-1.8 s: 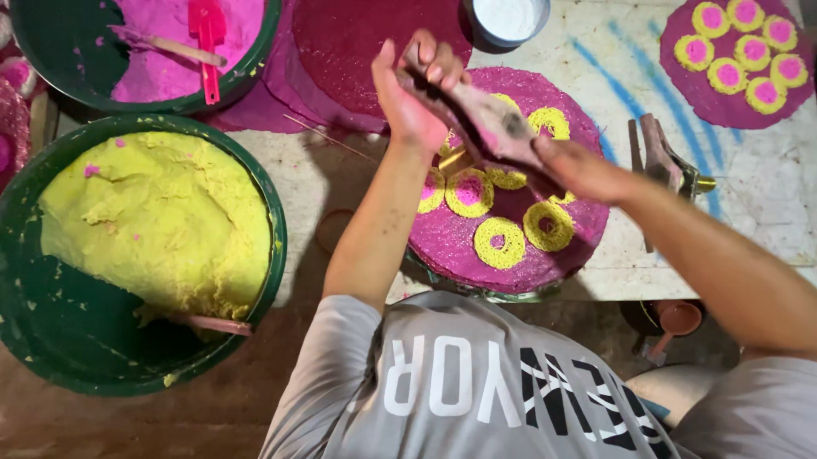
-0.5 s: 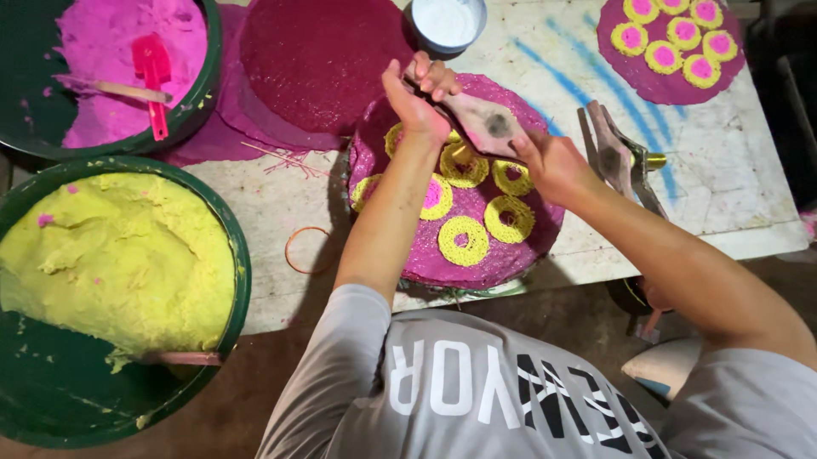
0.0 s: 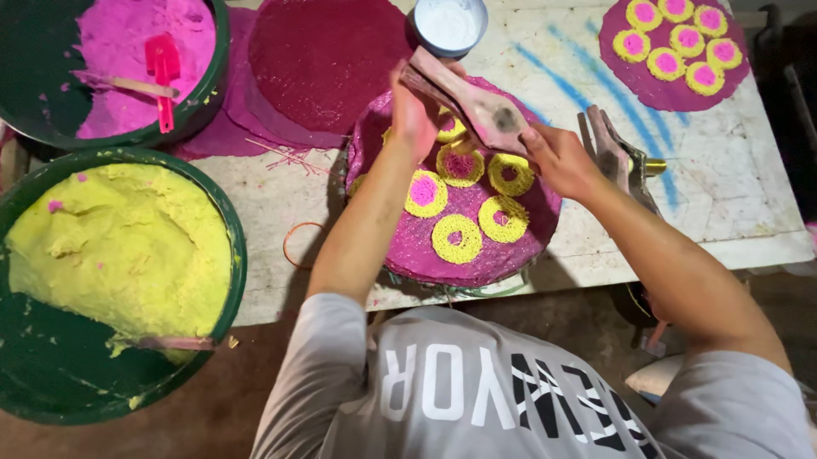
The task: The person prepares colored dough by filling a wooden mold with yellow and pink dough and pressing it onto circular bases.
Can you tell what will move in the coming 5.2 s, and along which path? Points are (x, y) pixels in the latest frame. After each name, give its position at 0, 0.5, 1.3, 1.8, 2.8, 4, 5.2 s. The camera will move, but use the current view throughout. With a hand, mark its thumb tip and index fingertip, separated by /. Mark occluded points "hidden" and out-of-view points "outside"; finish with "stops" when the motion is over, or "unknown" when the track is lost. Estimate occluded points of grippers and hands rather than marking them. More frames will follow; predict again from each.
pink-stained wooden dough press: (492, 117) (533, 92) (252, 449) outside outside (32, 264) (15, 269)
wooden spatula for pink dough: (135, 87) (135, 87) (135, 87) (135, 87) hidden (105, 198) (108, 206)
round magenta mat with nine yellow dough rings: (457, 185) (447, 185) (346, 201) stops
left hand: (402, 71)/(445, 77) (423, 183)/(453, 135) (242, 431)/(261, 398) outside/(0, 392) (20, 267)/outside (80, 264)/(41, 226) (64, 267)/outside
right hand: (526, 131)/(525, 149) (562, 118)/(549, 141) outside/(280, 403) (101, 273)/(70, 266) (141, 66)/(146, 70) (37, 265)/(27, 255) (13, 283)/(4, 270)

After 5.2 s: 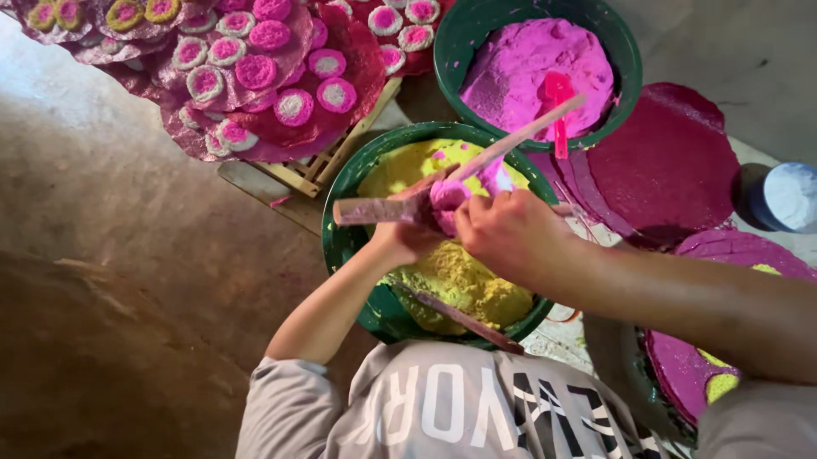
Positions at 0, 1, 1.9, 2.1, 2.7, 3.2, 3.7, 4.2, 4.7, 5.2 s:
pink-stained wooden dough press: (438, 207) (394, 124) (573, 282) (635, 366) outside (768, 355) (762, 346) outside outside outside
wooden spatula for pink dough: (557, 210) (453, 191) (492, 100) stops
left hand: (464, 224)/(456, 167) (413, 136)/(387, 90) (543, 313)/(555, 288) (617, 362)/(609, 339) (766, 360)/outside (668, 256)/(691, 258) (683, 244)/(712, 253) (748, 261)/(773, 271) (767, 250)/(788, 260) (765, 227)/(780, 240)
right hand: (485, 225)/(483, 213) (464, 206)/(460, 183) (723, 298)/outside (683, 405)/(746, 413) outside (816, 400)/(757, 425) (785, 395)/(739, 422) outside outside/(802, 442) outside

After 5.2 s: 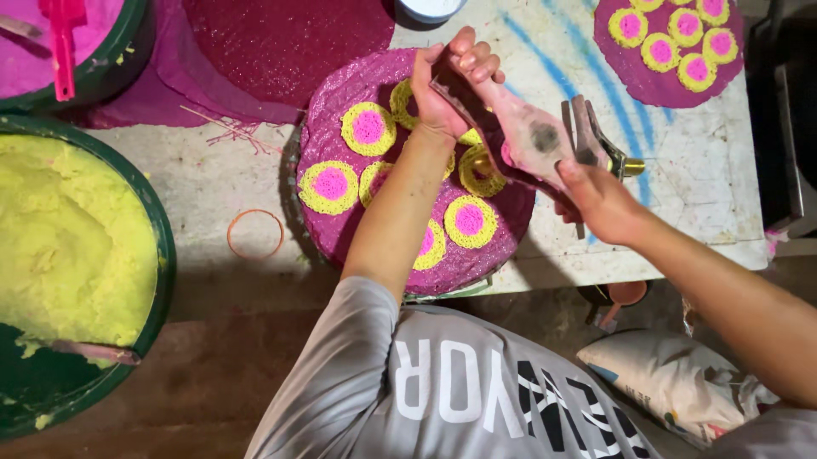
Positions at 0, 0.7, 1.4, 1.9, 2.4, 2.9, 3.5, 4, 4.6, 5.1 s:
pink-stained wooden dough press: (526, 138) (524, 87) (484, 65) (456, 61) (248, 106) (254, 202) (224, 188) stops
darker wooden dough press with brass nozzle: (596, 150) (596, 150) (596, 150) (596, 150) (596, 150) (611, 178) (568, 156) stops
round magenta mat with nine yellow dough rings: (416, 172) (416, 172) (416, 172) (416, 172) (416, 172) (416, 172) (416, 172) (438, 203) (556, 196) (671, 147)
left hand: (438, 46)/(457, 55) outside outside outside outside (251, 95)/(262, 136) (308, 166)/(301, 153) (320, 182)/(312, 175) (488, 143)/(483, 139) (631, 93)/(625, 90)
right hand: (568, 161)/(557, 203) (567, 109)/(563, 164) (528, 88)/(528, 131) (503, 76)/(517, 118) (413, 172)/(401, 122) (583, 222)/(657, 201) (578, 197)/(602, 181) (528, 177)/(539, 171) (680, 178)/(687, 178) (810, 138)/outside

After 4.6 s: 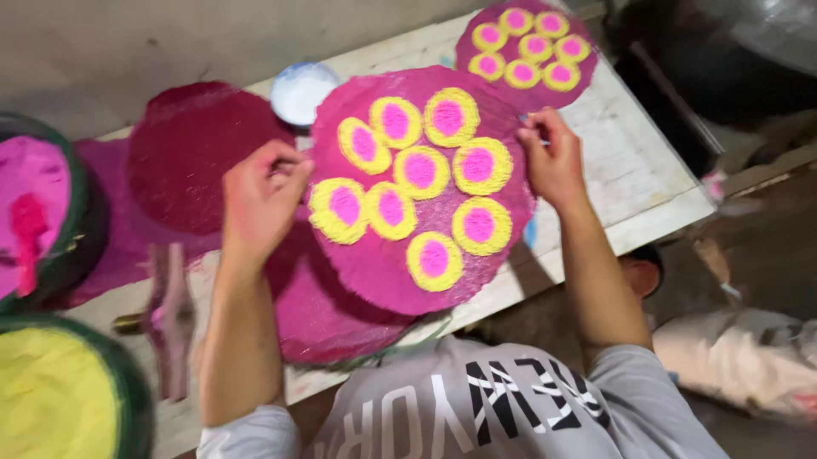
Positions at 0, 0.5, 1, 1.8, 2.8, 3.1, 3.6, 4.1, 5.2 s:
pink-stained wooden dough press: (170, 319) (170, 319) (170, 319) (170, 319) (181, 270) (176, 241) (253, 201) (243, 224) (280, 193)
darker wooden dough press with brass nozzle: (449, 152) (449, 152) (449, 152) (471, 121) (396, 172) stops
round magenta mat with nine yellow dough rings: (419, 189) (563, 109) (566, 77) stops
thin orange ring: (228, 318) (228, 318) (228, 318) (228, 318) (226, 308) (265, 264) (268, 246) stops
left hand: (312, 170)/(309, 169) (497, 79)/(493, 79) (439, 154)/(435, 127) (276, 301)/(249, 288) (243, 334)/(240, 327) (277, 297)/(277, 288) (122, 233)/(153, 178) (118, 251)/(156, 240) (181, 221)/(219, 198)
right hand: (522, 131)/(528, 128) (660, 47)/(668, 46) (533, 131)/(535, 104) (482, 169)/(497, 137) (187, 222)/(163, 222) (209, 188)/(196, 178) (331, 162)/(364, 200) (286, 198)/(341, 211) (336, 157)/(376, 176)

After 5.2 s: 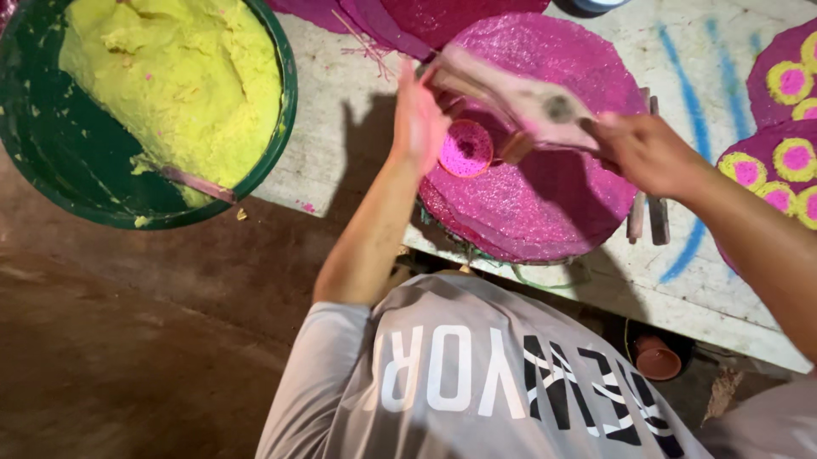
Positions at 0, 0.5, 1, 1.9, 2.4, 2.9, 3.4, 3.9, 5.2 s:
pink-stained wooden dough press: (536, 112) (729, 116) (603, 252) (186, 178) outside outside outside outside (146, 35)
wooden spatula for pink dough: hidden hidden hidden outside outside outside outside outside (346, 36)
thin orange ring: (465, 148) (474, 136) (490, 60) stops
left hand: (411, 61)/(453, 65) (480, 167)/(451, 89) (629, 309)/(641, 299) (166, 231)/(244, 178) (128, 39)/(119, 19) outside outside outside (209, 63)/(186, 11)
right hand: (600, 116)/(602, 159) (759, 170)/(664, 191) (651, 308)/(676, 268) (412, 41)/(379, 22) outside outside outside outside (198, 58)/(188, 38)

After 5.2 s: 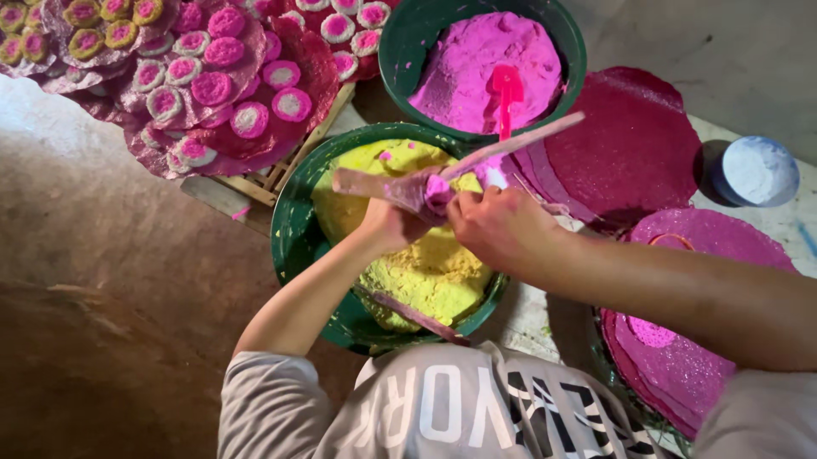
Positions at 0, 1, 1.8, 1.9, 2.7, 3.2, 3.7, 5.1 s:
pink-stained wooden dough press: (425, 191) (391, 127) (329, 76) (353, 92) (639, 378) (757, 327) outside (685, 272)
wooden spatula for pink dough: (549, 208) (433, 120) (494, 84) (515, 64) (467, 90) stops
round magenta mesh mat: (702, 319) (702, 319) (702, 319) (702, 319) (702, 319) (707, 298) (697, 288) (712, 300)
left hand: (449, 211)/(443, 176) (409, 126)/(393, 96) (360, 91)/(355, 70) (383, 122)/(379, 107) (613, 400)/(645, 372) (649, 258)/(670, 225) (592, 281)/(588, 245) (594, 184)/(607, 194)
right hand: (476, 219)/(473, 205) (488, 169)/(463, 129) (521, 112)/(515, 103) (535, 44)/(541, 11) (661, 406)/(735, 403) (751, 444)/(734, 374) (750, 454)/(788, 417) (732, 302)/(708, 351)

